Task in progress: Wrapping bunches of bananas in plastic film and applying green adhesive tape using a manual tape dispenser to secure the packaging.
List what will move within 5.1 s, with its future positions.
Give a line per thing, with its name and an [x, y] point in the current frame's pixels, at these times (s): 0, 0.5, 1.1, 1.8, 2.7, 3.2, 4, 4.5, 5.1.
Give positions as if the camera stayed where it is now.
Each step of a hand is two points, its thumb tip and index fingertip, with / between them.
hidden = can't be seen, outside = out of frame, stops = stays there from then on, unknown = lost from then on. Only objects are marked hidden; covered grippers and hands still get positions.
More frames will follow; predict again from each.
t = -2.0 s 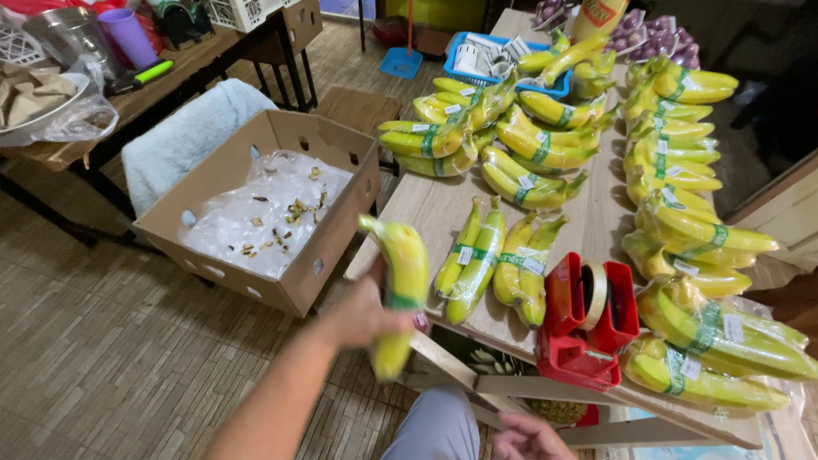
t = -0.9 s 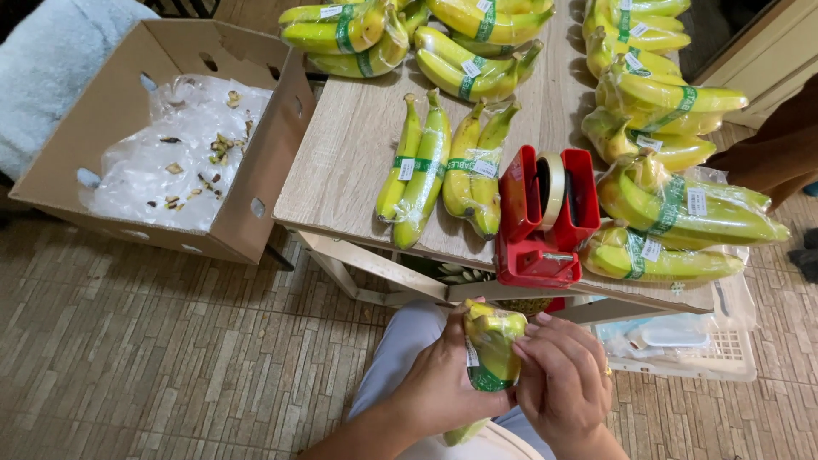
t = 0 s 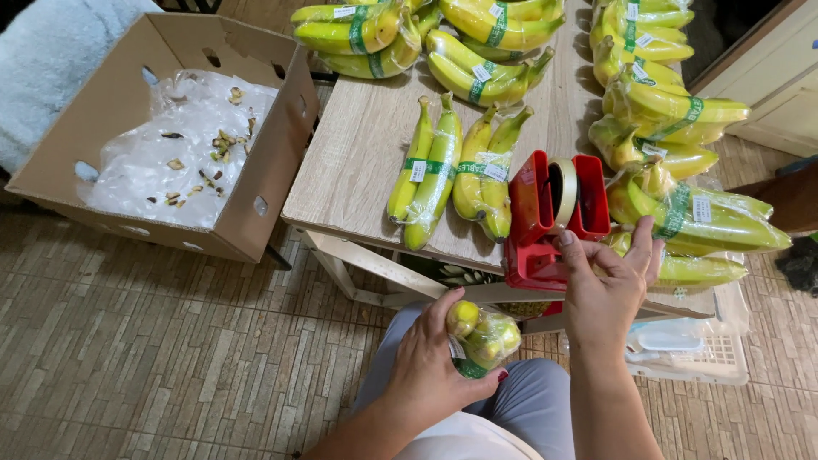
plastic-wrapped banana pair with green band: [481, 342] [473, 347] [480, 368] [468, 350] [460, 347] [463, 340] [489, 369] [467, 349] [471, 347]
left hand: [500, 378]/[458, 293] [471, 364]/[463, 300] [488, 360]/[492, 330] [469, 358]/[476, 334] [450, 356]/[469, 329] [461, 359]/[486, 349] [492, 375]/[506, 379] [457, 362]/[463, 334] [452, 330]/[485, 321]
right hand: [569, 237]/[564, 247] [564, 287]/[560, 296] [512, 433]/[508, 436] [603, 309]/[600, 309] [564, 293]/[559, 302] [513, 397]/[524, 411] [544, 445]/[496, 425] [593, 275]/[593, 259] [564, 291]/[562, 298]

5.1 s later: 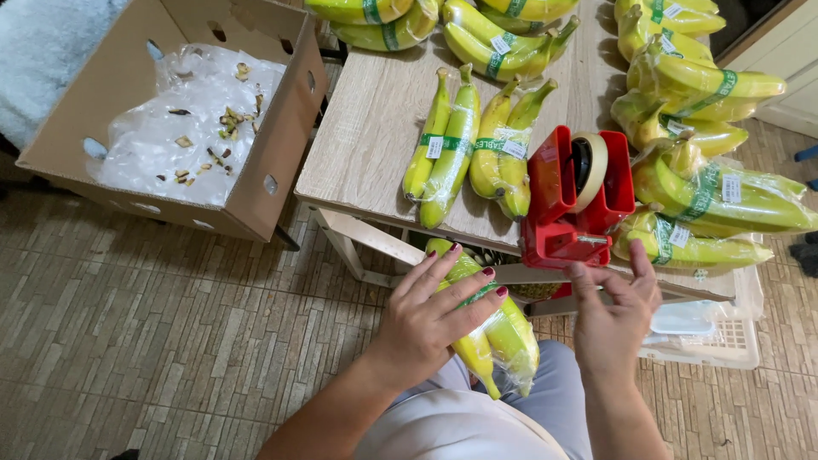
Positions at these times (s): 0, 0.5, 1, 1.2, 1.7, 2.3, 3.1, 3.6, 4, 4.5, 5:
plastic-wrapped banana pair with green band: [486, 319] [477, 333] [501, 350] [514, 368] [476, 337] [469, 335] [520, 382] [489, 309] [478, 308] stops
left hand: [466, 303]/[501, 294] [481, 332]/[509, 318] [519, 339]/[535, 342] [508, 346]/[536, 329] [491, 352]/[493, 289] [479, 344]/[482, 291] [509, 398]/[536, 375] [492, 319]/[493, 265] [476, 319]/[487, 267] [457, 311]/[461, 273] [449, 305]/[462, 267]
right hand: [579, 266]/[577, 274] [504, 387]/[540, 380] [566, 382]/[516, 366] [528, 359]/[524, 345] [576, 207]/[578, 217] [592, 290]/[585, 298] [495, 425]/[521, 429] [553, 388]/[531, 313] [549, 340]/[540, 302] [592, 210]/[590, 219] [577, 301]/[574, 306]

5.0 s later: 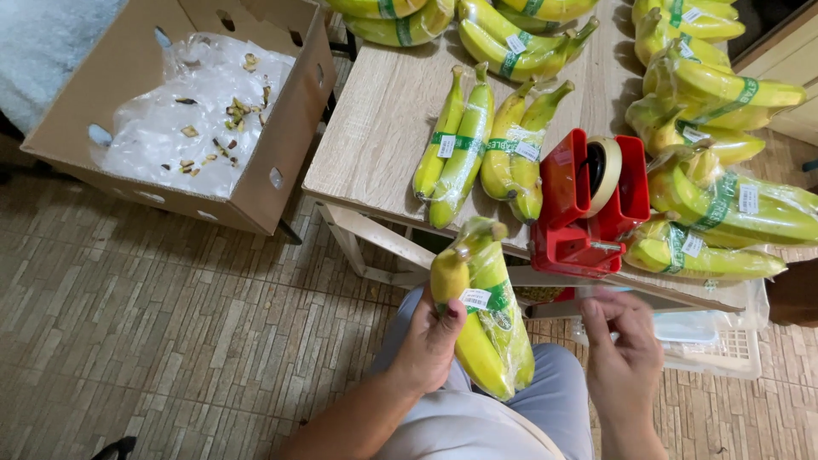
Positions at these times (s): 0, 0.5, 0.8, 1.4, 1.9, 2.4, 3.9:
plastic-wrapped banana pair with green band: [483, 310] [495, 319] [495, 323] [496, 330] [477, 308] [484, 307] [472, 319]
left hand: [456, 308]/[469, 269] [478, 335]/[479, 270] [475, 337]/[477, 275] [462, 327]/[482, 278] [448, 300]/[458, 255] [464, 313]/[466, 262] [441, 331]/[505, 258]
right hand: [586, 308]/[582, 314] [505, 349]/[516, 353] [513, 355]/[552, 360] [600, 214]/[592, 238] [599, 273]/[600, 283] [505, 360]/[524, 371] [508, 409]/[554, 344]

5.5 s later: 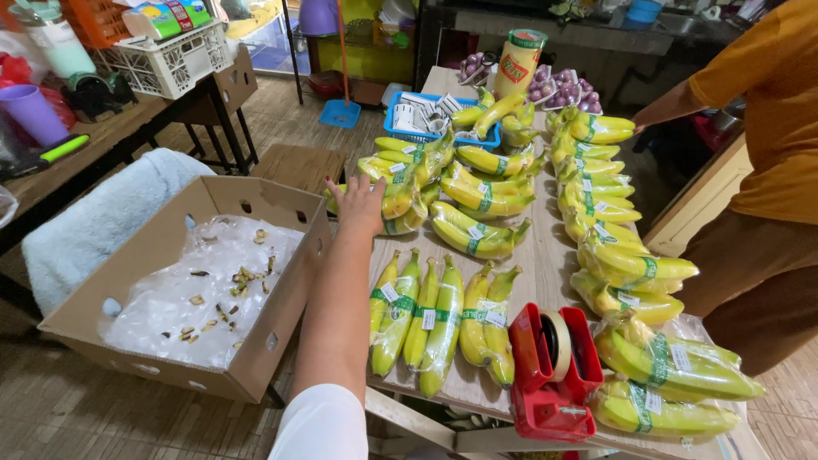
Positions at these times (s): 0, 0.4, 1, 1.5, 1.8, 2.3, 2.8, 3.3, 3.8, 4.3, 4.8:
plastic-wrapped banana pair with green band: [368, 199] [361, 210] outside outside outside outside outside outside outside outside outside
left hand: [374, 224]/[383, 180] [381, 227]/[357, 178] outside/[452, 415] outside outside outside outside outside outside outside outside

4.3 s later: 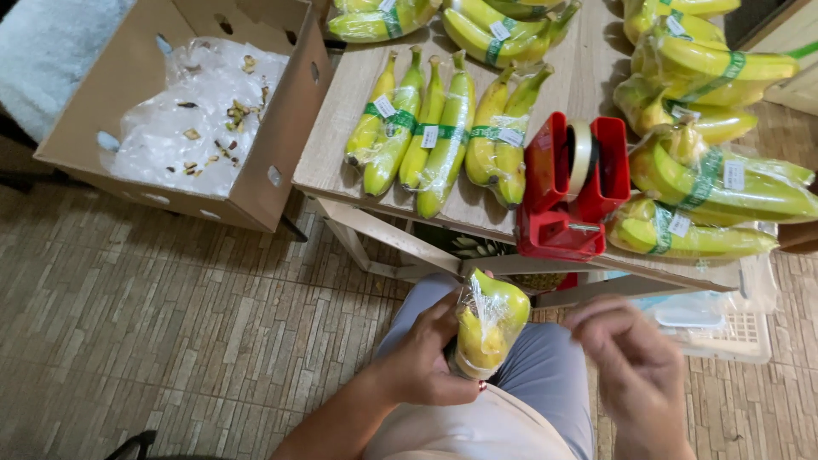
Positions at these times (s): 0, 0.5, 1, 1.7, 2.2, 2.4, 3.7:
plastic-wrapped banana pair with green band: [488, 327] [495, 333] [467, 321] [471, 313] [481, 310] [480, 308] [475, 331]
left hand: [473, 377]/[495, 313] [479, 380]/[499, 295] [474, 385]/[461, 267] [459, 365]/[503, 293] [481, 377]/[505, 294] [484, 380]/[508, 305] [451, 303]/[473, 266]
right hand: [586, 331]/[573, 341] [503, 366]/[531, 381] [594, 255]/[601, 259] [577, 257]/[579, 261] [504, 337]/[514, 350] [504, 341]/[512, 353] [588, 206]/[572, 214]

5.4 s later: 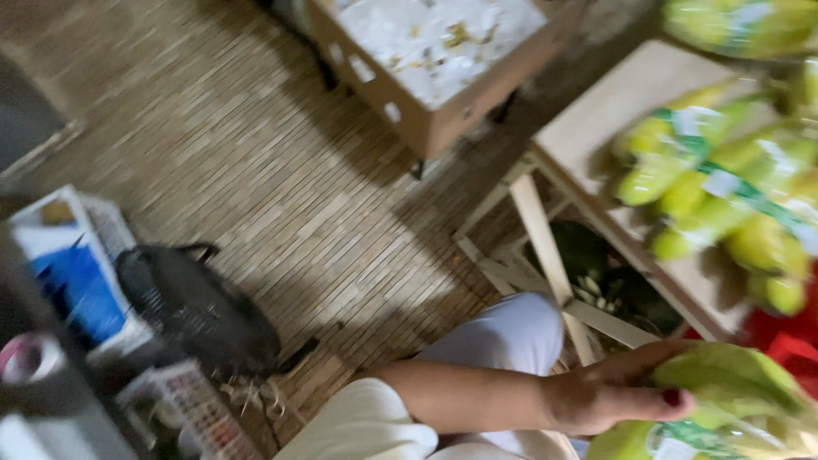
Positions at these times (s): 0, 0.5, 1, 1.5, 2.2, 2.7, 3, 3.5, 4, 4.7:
plastic-wrapped banana pair with green band: [709, 415] [675, 384] [653, 364] [650, 406] outside outside outside outside outside outside
black floor fan: [202, 309] [202, 309] [263, 263] [292, 260] [423, 215] [427, 213] [437, 217] stops
left hand: [676, 405]/[707, 354] [547, 319]/[552, 271] [238, 251]/[222, 266] [274, 247]/[257, 262] [421, 206]/[407, 205] [433, 198]/[409, 188] [581, 289]/[590, 266] outside outside/[777, 458] outside/[785, 459]

